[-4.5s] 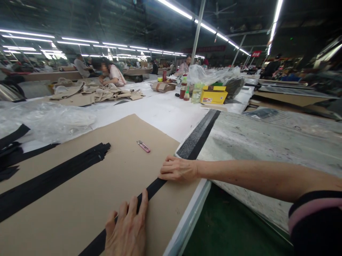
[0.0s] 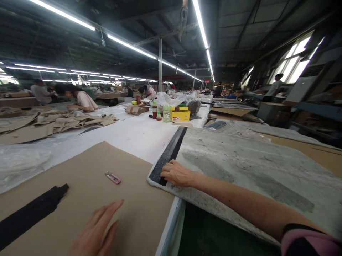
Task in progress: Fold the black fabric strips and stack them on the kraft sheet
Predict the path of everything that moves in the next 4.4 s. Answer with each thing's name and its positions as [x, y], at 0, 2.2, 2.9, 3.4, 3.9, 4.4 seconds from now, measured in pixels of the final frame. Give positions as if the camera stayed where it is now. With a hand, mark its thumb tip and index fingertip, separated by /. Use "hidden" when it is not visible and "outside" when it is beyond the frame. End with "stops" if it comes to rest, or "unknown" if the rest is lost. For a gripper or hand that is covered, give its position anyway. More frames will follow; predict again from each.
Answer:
black fabric strip: [176, 151] [249, 108] outside hidden hidden hidden
right hand: [166, 179]/[166, 179] [304, 59]/[300, 52] outside unknown

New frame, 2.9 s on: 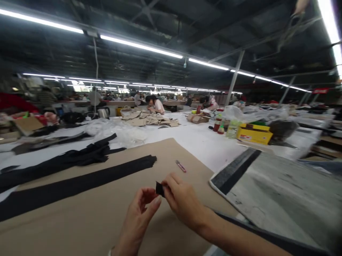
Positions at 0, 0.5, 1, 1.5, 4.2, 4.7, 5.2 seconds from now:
black fabric strip: [246, 226] [81, 244] outside outside outside outside [130, 241]
left hand: [158, 197]/[154, 194] [79, 242]/[77, 240] outside/[43, 250] outside/[49, 253] unknown
right hand: [164, 187]/[161, 187] [88, 245]/[89, 224] outside outside outside [180, 232]/[169, 224] [173, 192]/[167, 192]

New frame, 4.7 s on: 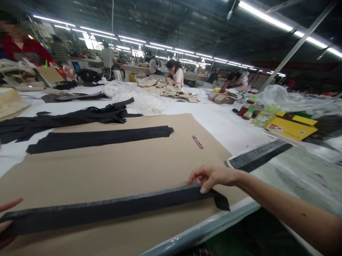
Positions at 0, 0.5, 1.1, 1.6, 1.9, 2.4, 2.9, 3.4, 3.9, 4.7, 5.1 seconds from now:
black fabric strip: [115, 208] [150, 190] [147, 190] [142, 191] [140, 191] [138, 193] [137, 193] [136, 193] [134, 192] [138, 188] [139, 186]
right hand: [203, 195]/[189, 187] [194, 162]/[187, 160] [73, 242]/[59, 237] [44, 227]/[41, 223] [47, 224]/[44, 224] [46, 222]/[37, 227] [49, 221]/[32, 232] [47, 227]/[36, 235] [47, 232]/[25, 235] [59, 221]/[55, 226] [62, 221]/[58, 223]

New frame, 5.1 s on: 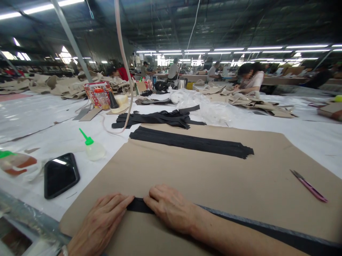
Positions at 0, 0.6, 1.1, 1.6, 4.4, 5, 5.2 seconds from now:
black fabric strip: [224, 217] [224, 218] [221, 216] [222, 221] [255, 235] [268, 236] [263, 232]
left hand: [124, 211]/[135, 197] [133, 215]/[144, 199] [133, 216]/[146, 201] [131, 214]/[144, 199] [223, 224]/[240, 216] [248, 237]/[269, 230] [241, 233]/[271, 230]
right hand: [152, 206]/[149, 206] [160, 210]/[157, 208] [174, 213]/[169, 210] [193, 215]/[189, 215] [284, 244]/[281, 244] [303, 251]/[298, 250] [315, 255]/[308, 253]

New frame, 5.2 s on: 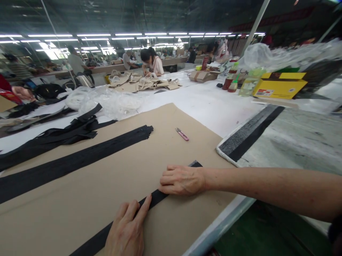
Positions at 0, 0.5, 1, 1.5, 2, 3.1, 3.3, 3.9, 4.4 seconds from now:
black fabric strip: [142, 204] [153, 198] [163, 192] [170, 186] [178, 181] [179, 182] [180, 180] [135, 215] [114, 232]
left hand: [133, 218]/[149, 195] [133, 217]/[153, 195] [164, 194]/[175, 181] [167, 194]/[178, 178] [173, 191]/[184, 175] [177, 191]/[187, 174] [177, 190]/[186, 175] [139, 238]/[132, 209] outside
right hand: [167, 192]/[169, 190] [181, 183]/[181, 183] [184, 182]/[183, 181] [192, 175]/[192, 175] [201, 170]/[197, 169] [204, 174]/[193, 169] [211, 168]/[202, 165] [184, 190]/[173, 180] [182, 183]/[173, 173]

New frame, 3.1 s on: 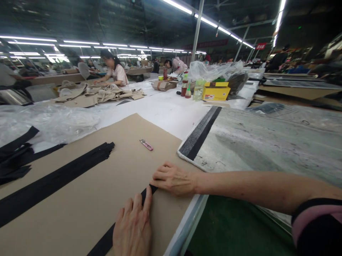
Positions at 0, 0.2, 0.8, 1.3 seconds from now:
black fabric strip: [140, 199] [142, 197] outside outside
left hand: [138, 211]/[149, 187] [138, 210]/[149, 188] outside unknown
right hand: [164, 182]/[154, 181] [172, 173]/[164, 173] [147, 206]/[135, 199] [148, 197]/[135, 191]

